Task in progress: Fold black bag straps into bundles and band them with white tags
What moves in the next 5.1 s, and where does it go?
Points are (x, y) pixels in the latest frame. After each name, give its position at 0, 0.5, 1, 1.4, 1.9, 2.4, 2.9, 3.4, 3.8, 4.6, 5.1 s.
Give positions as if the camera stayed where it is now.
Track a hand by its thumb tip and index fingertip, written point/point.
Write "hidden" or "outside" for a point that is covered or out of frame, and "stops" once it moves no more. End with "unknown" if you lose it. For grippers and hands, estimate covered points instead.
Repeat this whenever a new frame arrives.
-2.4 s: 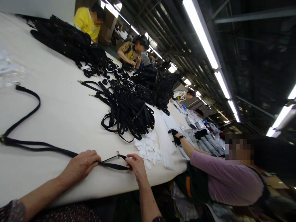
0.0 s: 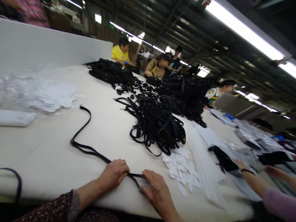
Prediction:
black bag strap with metal clips: (96, 154) (98, 156) (100, 165) (94, 170) (98, 178) (101, 187) (106, 186) (111, 188) (110, 160) (99, 152) (115, 161)
left hand: (125, 172)/(127, 174) (125, 170)/(128, 172) (96, 161)/(100, 164) (91, 167)/(94, 171) (111, 188)/(117, 186) (92, 181)/(99, 180) (88, 175)/(97, 176) (101, 181)/(105, 184) (120, 188)/(124, 188) (96, 173)/(111, 164) (90, 151)/(98, 148)

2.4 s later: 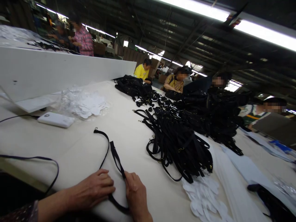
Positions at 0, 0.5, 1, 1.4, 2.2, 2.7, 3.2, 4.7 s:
black bag strap with metal clips: (116, 204) (120, 204) (124, 208) (125, 175) (117, 164) (130, 176) (132, 179) (133, 183)
left hand: (108, 193)/(115, 195) (105, 186)/(113, 189) (116, 196)/(119, 201) (133, 212)/(137, 212) (113, 185)/(129, 180) (109, 161)/(116, 159) (103, 158)/(112, 151) (103, 167)/(107, 168)
right hand: (129, 180)/(124, 172) (139, 186)/(136, 180) (139, 188)/(135, 179) (132, 175)/(128, 176) (130, 175)/(125, 176) (145, 187)/(139, 184) (148, 189)/(141, 186) (148, 189)/(141, 187)

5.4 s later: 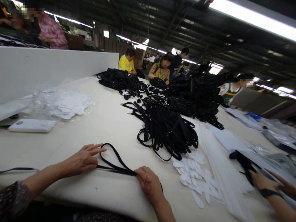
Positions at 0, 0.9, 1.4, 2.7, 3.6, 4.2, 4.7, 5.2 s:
black bag strap with metal clips: (129, 172) (128, 169) (127, 169) (128, 173) (128, 173) (129, 174) (128, 176) (123, 170)
left hand: (95, 163)/(93, 167) (102, 157)/(102, 161) (100, 158)/(104, 159) (102, 162)/(101, 160) (101, 163)/(105, 156) (122, 167)/(125, 170) (122, 172)/(127, 173) (124, 184)/(129, 187)
right hand: (140, 175)/(135, 173) (148, 177)/(144, 177) (160, 180)/(159, 173) (165, 195)/(167, 199) (138, 178)/(135, 177) (139, 175)/(135, 174) (145, 196)/(145, 194) (133, 174)/(130, 174)

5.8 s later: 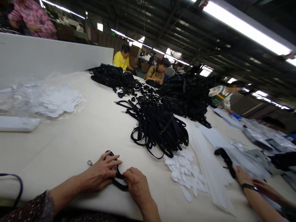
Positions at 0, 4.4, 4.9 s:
black bag strap with metal clips: (115, 175) (116, 160) (122, 167)
left hand: (111, 177)/(117, 178) (116, 160)/(115, 161) (122, 169)/(125, 158)
right hand: (128, 175)/(123, 177) (206, 178)/(204, 178) (134, 166)/(132, 168)

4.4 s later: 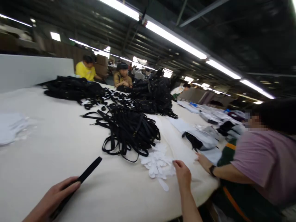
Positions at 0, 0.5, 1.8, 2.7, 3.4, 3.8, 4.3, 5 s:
black bag strap with metal clips: (80, 180) (87, 186) (78, 190) (77, 192) (75, 191) (75, 193) (75, 194) (75, 196)
white paper tag: hidden (103, 185) (84, 186) (85, 186) (86, 183) (84, 186) (84, 189) (84, 192)
left hand: (79, 180)/(80, 182) (85, 188)/(91, 174) (79, 190)/(84, 182) (80, 193)/(85, 183) (80, 189)/(84, 183) (80, 191)/(85, 185) (79, 193)/(85, 187) (79, 194)/(85, 186)
right hand: (173, 161)/(172, 161) (101, 179)/(100, 182) (95, 203)/(80, 200) (87, 189)/(79, 190) (89, 179)/(87, 178) (85, 185)/(86, 174) (83, 187)/(84, 187) (85, 191)/(80, 190)

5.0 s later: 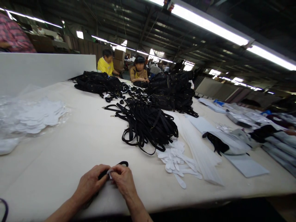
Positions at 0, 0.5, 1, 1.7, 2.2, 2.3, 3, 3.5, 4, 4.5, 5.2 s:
left hand: (106, 174)/(110, 168) (108, 174)/(111, 171) (107, 173)/(111, 166) (106, 173)/(112, 165) (106, 174)/(111, 165) (106, 174)/(111, 166) (106, 175)/(110, 169) (106, 175)/(110, 169) (107, 175)/(111, 169) (111, 173)/(113, 174) (109, 172)/(114, 169)
right hand: (112, 173)/(108, 171) (113, 171)/(113, 165) (113, 170)/(112, 167) (115, 169)/(115, 163) (115, 167)/(115, 165) (115, 168)/(115, 165) (113, 169)/(112, 167) (114, 170)/(110, 168) (116, 170)/(114, 168) (113, 171)/(111, 170) (119, 165)/(116, 165)

